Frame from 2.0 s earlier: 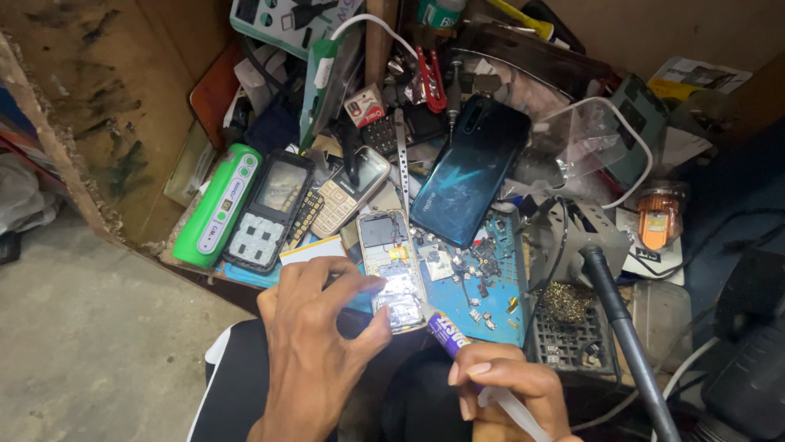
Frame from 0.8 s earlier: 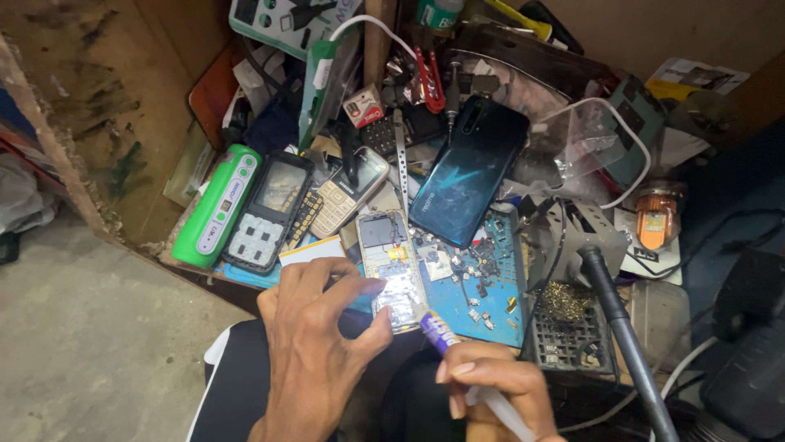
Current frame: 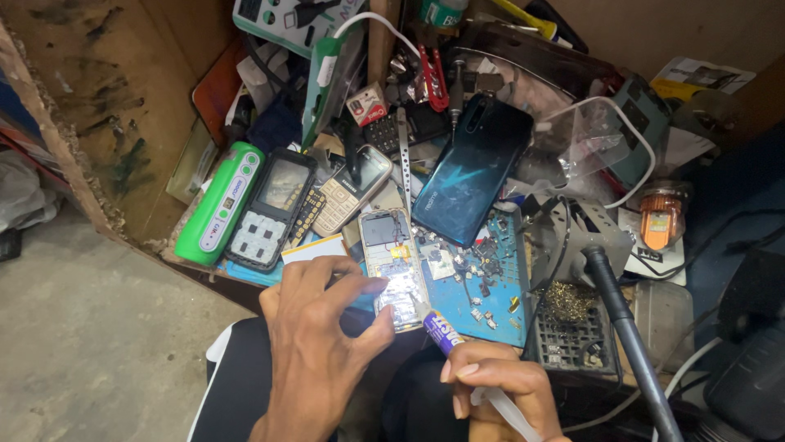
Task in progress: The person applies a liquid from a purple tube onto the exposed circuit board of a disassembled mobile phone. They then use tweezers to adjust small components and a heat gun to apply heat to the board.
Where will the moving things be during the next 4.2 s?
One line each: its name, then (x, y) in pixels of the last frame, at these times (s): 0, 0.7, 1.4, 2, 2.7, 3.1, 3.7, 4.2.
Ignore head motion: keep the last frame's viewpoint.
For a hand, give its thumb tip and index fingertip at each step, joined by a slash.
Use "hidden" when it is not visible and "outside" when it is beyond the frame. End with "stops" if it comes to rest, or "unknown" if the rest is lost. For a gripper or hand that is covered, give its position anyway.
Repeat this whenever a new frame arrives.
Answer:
purple-labelled paste syringe tube: (448, 340) (431, 346) stops
right hand: (564, 416)/(475, 373) (442, 425)/(440, 395) (443, 424)/(432, 397) (437, 422)/(424, 401) (529, 424)/(430, 400) (526, 425)/(428, 399) (526, 423)/(427, 395) (565, 432)/(449, 386)

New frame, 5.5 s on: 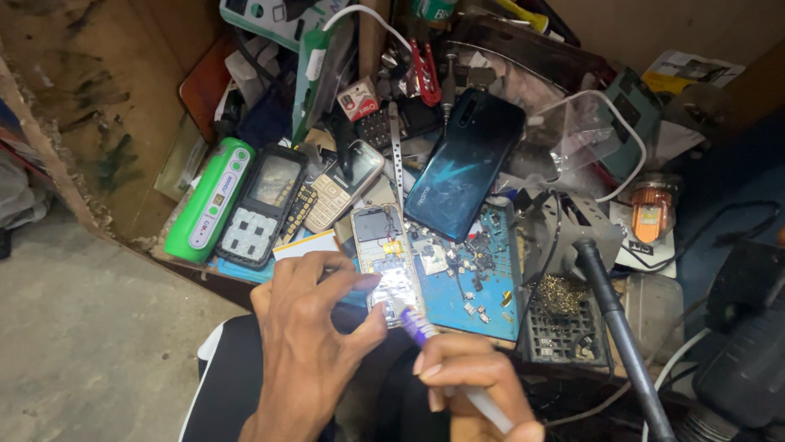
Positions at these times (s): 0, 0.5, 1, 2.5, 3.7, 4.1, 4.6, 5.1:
purple-labelled paste syringe tube: (423, 334) (439, 334) (434, 345) stops
right hand: (557, 427)/(445, 377) (574, 423)/(462, 377) (579, 429)/(459, 392) (546, 411)/(443, 399) (575, 427)/(461, 388) stops

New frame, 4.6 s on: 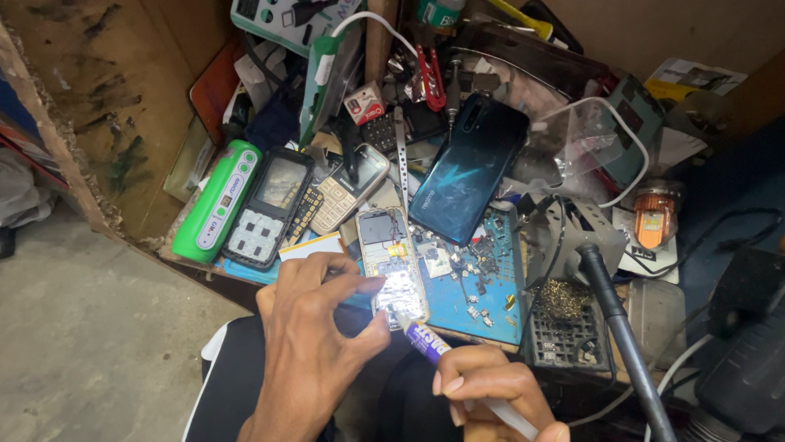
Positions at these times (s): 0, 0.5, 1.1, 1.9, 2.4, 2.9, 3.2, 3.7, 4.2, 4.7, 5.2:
purple-labelled paste syringe tube: (434, 346) (432, 350) (440, 347) (456, 349) (455, 348) (454, 350) (459, 348) (466, 348) (453, 349) stops
right hand: (576, 426)/(459, 390) (577, 426)/(461, 389) (583, 425)/(465, 389) (599, 423)/(487, 390) (599, 423)/(485, 389) (592, 424)/(480, 392) (603, 429)/(486, 393) (617, 431)/(500, 395) (591, 426)/(481, 396) (583, 426)/(476, 394) (551, 415)/(468, 400)

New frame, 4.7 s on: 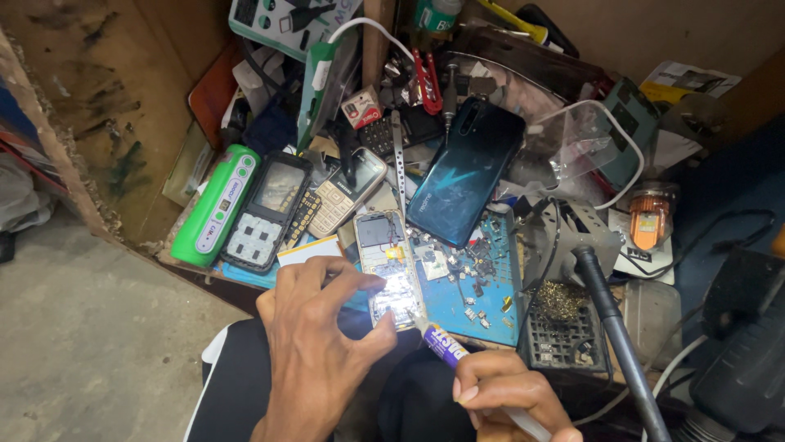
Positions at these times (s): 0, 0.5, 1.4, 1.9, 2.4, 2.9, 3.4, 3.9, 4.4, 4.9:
right hand: (581, 425)/(475, 395) (549, 415)/(467, 401) (598, 427)/(484, 392) (587, 431)/(475, 395) (582, 435)/(472, 393) (586, 440)/(477, 392) (574, 433)/(471, 391) (584, 432)/(473, 396) (577, 430)/(470, 402) (565, 422)/(462, 407)

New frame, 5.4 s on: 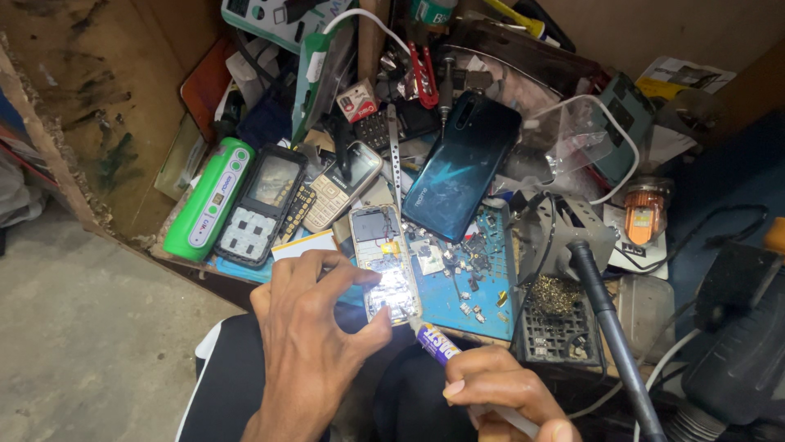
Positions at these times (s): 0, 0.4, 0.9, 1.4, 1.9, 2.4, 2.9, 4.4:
right hand: (568, 407)/(464, 400) (565, 403)/(462, 396) (597, 419)/(481, 378) (594, 423)/(479, 379) (591, 427)/(473, 384) (601, 428)/(485, 382) (599, 428)/(482, 383) (587, 428)/(469, 394)

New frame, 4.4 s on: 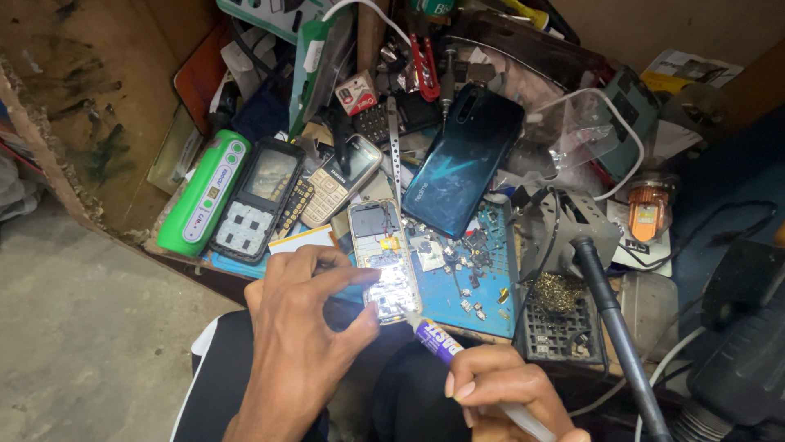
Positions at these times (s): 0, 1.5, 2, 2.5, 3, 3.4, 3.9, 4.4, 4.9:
right hand: (588, 427)/(468, 392) (563, 411)/(449, 408) (556, 411)/(446, 406) (590, 427)/(470, 397) (582, 421)/(463, 393) (580, 418)/(460, 393) (577, 419)/(459, 393) (581, 423)/(459, 400) (588, 426)/(467, 402)

